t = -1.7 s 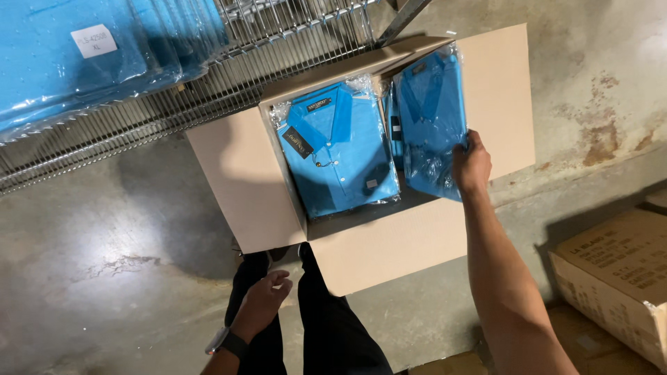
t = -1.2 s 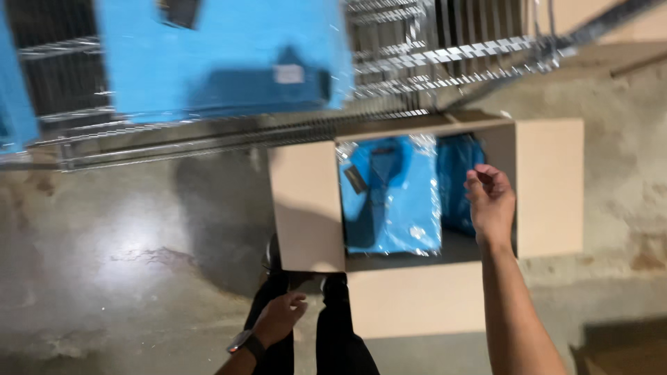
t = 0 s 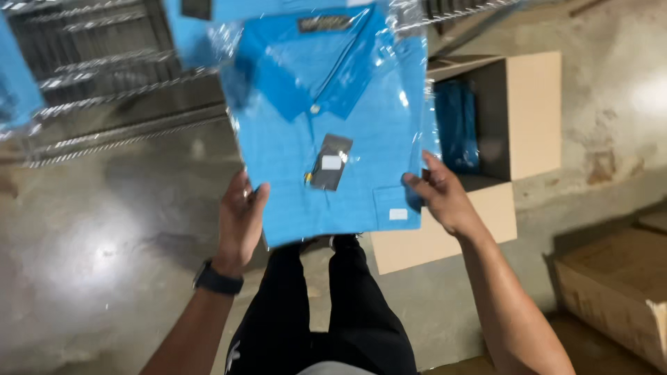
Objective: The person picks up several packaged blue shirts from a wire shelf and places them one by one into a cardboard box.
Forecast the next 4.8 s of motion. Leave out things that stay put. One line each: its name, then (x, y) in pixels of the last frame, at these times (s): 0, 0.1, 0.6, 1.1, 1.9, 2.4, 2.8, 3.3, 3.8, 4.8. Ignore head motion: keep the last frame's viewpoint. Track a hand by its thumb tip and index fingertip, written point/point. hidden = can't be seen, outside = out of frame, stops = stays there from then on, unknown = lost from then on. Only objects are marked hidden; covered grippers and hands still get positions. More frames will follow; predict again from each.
packaged blue polo shirt: (328, 125) (342, 140) (516, 142) (503, 111) (457, 109) (457, 109) (457, 109) (457, 109) (457, 109) hidden
packaged blue polo shirt: (224, 16) (224, 16) (224, 16) (224, 16) (224, 16) outside (305, 61) (340, 151) (462, 176) (459, 119)
left hand: (266, 192)/(255, 183) (287, 199)/(277, 187) (398, 223)/(392, 212) (377, 218)/(372, 214) (357, 201)/(352, 198) (182, 33)/(180, 37) (226, 159)/(226, 152) (275, 200)/(264, 184) (396, 218)/(385, 202) (382, 202)/(378, 198)
right hand: (405, 179)/(407, 157) (423, 191)/(423, 168) (545, 180)/(542, 164) (545, 131)/(538, 115) (486, 123)/(485, 114) (373, 5)/outside (401, 117)/(407, 111) (412, 187)/(413, 170) (513, 212)/(514, 202) (490, 140)/(490, 131)

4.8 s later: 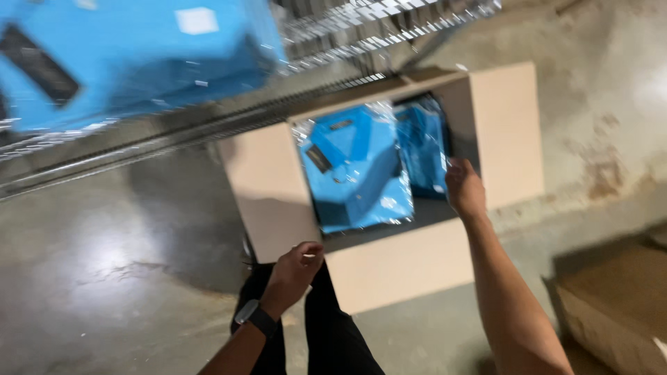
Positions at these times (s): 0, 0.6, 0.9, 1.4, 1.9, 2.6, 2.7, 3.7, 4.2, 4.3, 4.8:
packaged blue polo shirt: (125, 47) outside (104, 30) (272, 257) (487, 166) (455, 143) (455, 142) (425, 151) stops
packaged blue polo shirt: hidden hidden hidden (146, 38) (146, 38) (146, 38) (146, 38) outside (216, 142) (243, 189) (346, 244)
left hand: (318, 253)/(318, 245) (12, 67)/(18, 63) (41, 171)/(31, 146) (212, 303)/(221, 291) (334, 295)/(335, 276) (327, 285)/(325, 272) (326, 286)/(323, 273) (31, 140)/(16, 120) (84, 259)/(113, 232) (125, 262)/(147, 240) (289, 297)/(289, 274)
right hand: (450, 173)/(452, 161) (222, 25)/(238, 3) (254, 112)/(269, 106) (338, 275)/(336, 264) (500, 208)/(497, 187) (479, 170)/(478, 157) (478, 169)/(477, 156) (267, 77)/(279, 67) (296, 222)/(297, 209) (311, 226)/(310, 210) (404, 261)/(405, 241)

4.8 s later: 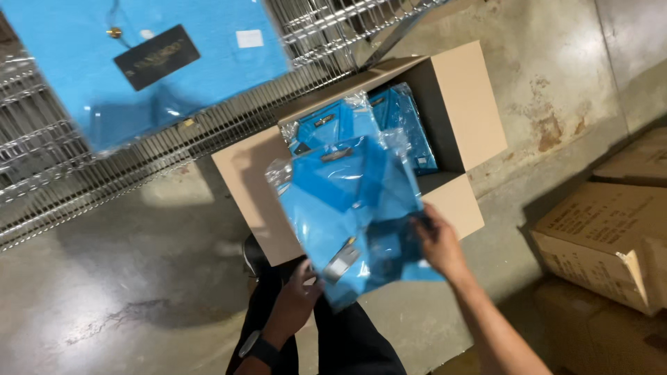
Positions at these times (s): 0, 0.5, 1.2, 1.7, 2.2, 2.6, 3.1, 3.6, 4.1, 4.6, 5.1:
packaged blue polo shirt: (356, 219) (445, 112) (398, 124) (398, 124) (398, 124) (398, 124) (398, 124) hidden hidden hidden hidden
packaged blue polo shirt: (151, 42) (151, 42) (151, 42) (151, 42) (250, 145) (327, 252) (440, 125) (417, 120) (396, 127) stops
packaged blue polo shirt: hidden hidden hidden hidden (147, 27) (147, 27) (147, 27) (147, 27) (147, 27) (143, 22) (170, 37)
left hand: (319, 275)/(310, 259) (345, 244)/(343, 241) (335, 243)/(332, 241) (93, 125)/(64, 116) (161, 247)/(164, 233) (277, 274)/(271, 258) (363, 261)/(363, 256) (350, 259)/(350, 257) (343, 256)/(346, 253) (121, 142)/(88, 135) (170, 165)/(163, 159)
right hand: (413, 219)/(409, 202) (474, 120)/(466, 102) (420, 138)/(413, 129) (293, 67)/(300, 49) (352, 182)/(346, 184) (375, 238)/(367, 223) (479, 148)/(474, 130) (450, 136)/(448, 120) (398, 148)/(395, 140) (260, 71)/(265, 48) (284, 50)/(313, 24)

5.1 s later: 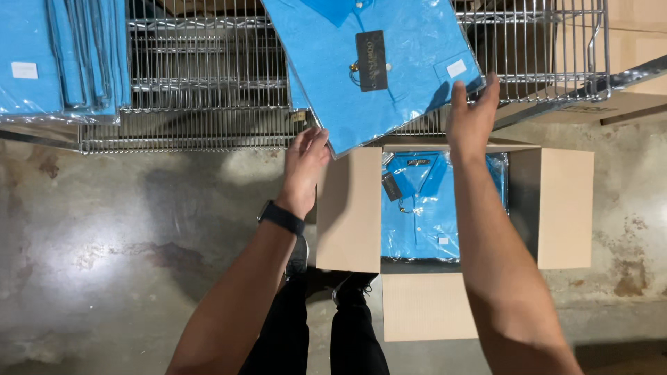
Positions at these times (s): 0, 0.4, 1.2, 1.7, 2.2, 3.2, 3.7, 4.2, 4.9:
packaged blue polo shirt: (370, 47) (366, 141) (547, 220) (502, 197) (493, 201) (493, 201) (493, 201) hidden hidden
packaged blue polo shirt: hidden (362, 46) (362, 46) (362, 46) (362, 46) (390, 106) (407, 227) (554, 219) (509, 196)
left hand: (327, 134)/(316, 129) (299, 224)/(300, 222) (424, 314)/(416, 303) (402, 306)/(390, 303) (383, 265)/(380, 262) (295, 136)/(286, 129) (352, 261)/(348, 255) (436, 279)/(428, 266) (393, 286)/(386, 284)
right hand: (458, 85)/(489, 77) (449, 197)/(461, 181) (601, 256)/(593, 237) (545, 219)/(540, 205) (507, 185)/(505, 180) (448, 180)/(447, 178) (471, 270)/(470, 264) (595, 270)/(587, 253) (505, 229)/(511, 218)

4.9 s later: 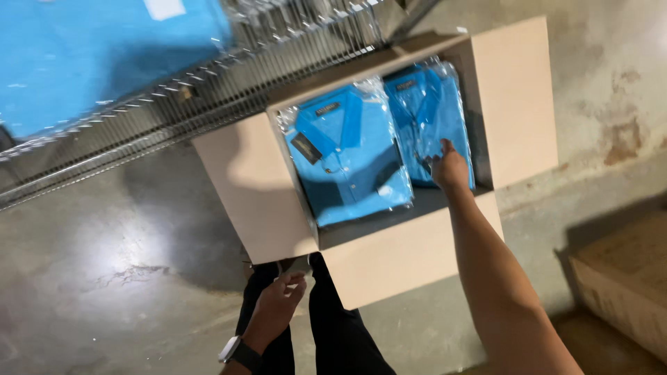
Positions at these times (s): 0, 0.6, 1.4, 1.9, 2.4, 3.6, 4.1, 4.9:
packaged blue polo shirt: (94, 47) outside (260, 219) (409, 205) (464, 129) (416, 147) stops
packaged blue polo shirt: hidden hidden (88, 23) (88, 23) (88, 23) (88, 23) outside (281, 218)
left hand: (303, 281)/(304, 274) outside (173, 279)/(172, 258) (311, 287)/(316, 267) (312, 285)/(314, 276) (223, 255)/(220, 233) (48, 127)/(11, 113) (233, 243)/(231, 230)
right hand: (436, 157)/(444, 140) (178, 55)/(190, 22) (316, 244)/(316, 224) (455, 255)/(453, 230) (514, 157)/(504, 130) (357, 120)/(361, 101) (224, 43)/(238, 25) (363, 214)/(363, 193)

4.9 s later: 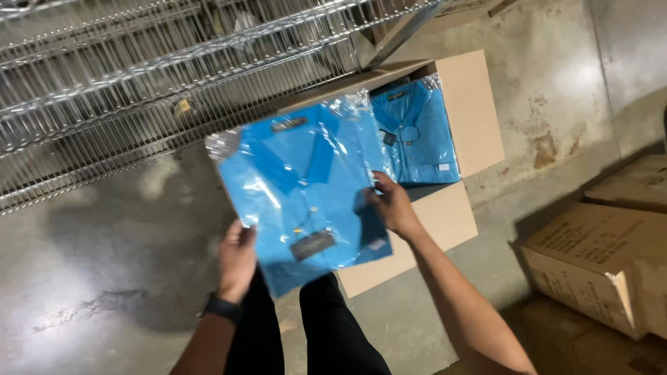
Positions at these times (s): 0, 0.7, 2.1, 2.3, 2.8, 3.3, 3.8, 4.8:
packaged blue polo shirt: (304, 193) (443, 122) (243, 176) (243, 176) (243, 176) (243, 176) (243, 176) hidden
packaged blue polo shirt: hidden hidden outside outside outside outside (304, 196) (418, 128)
left hand: (256, 222)/(250, 213) (358, 250)/(351, 241) outside outside outside outside (251, 253)/(249, 237) (273, 257)/(277, 256)
right hand: (370, 188)/(369, 172) (489, 117)/(484, 105) outside outside outside (24, 302)/(47, 278) (373, 235)/(371, 216) (385, 151)/(392, 134)

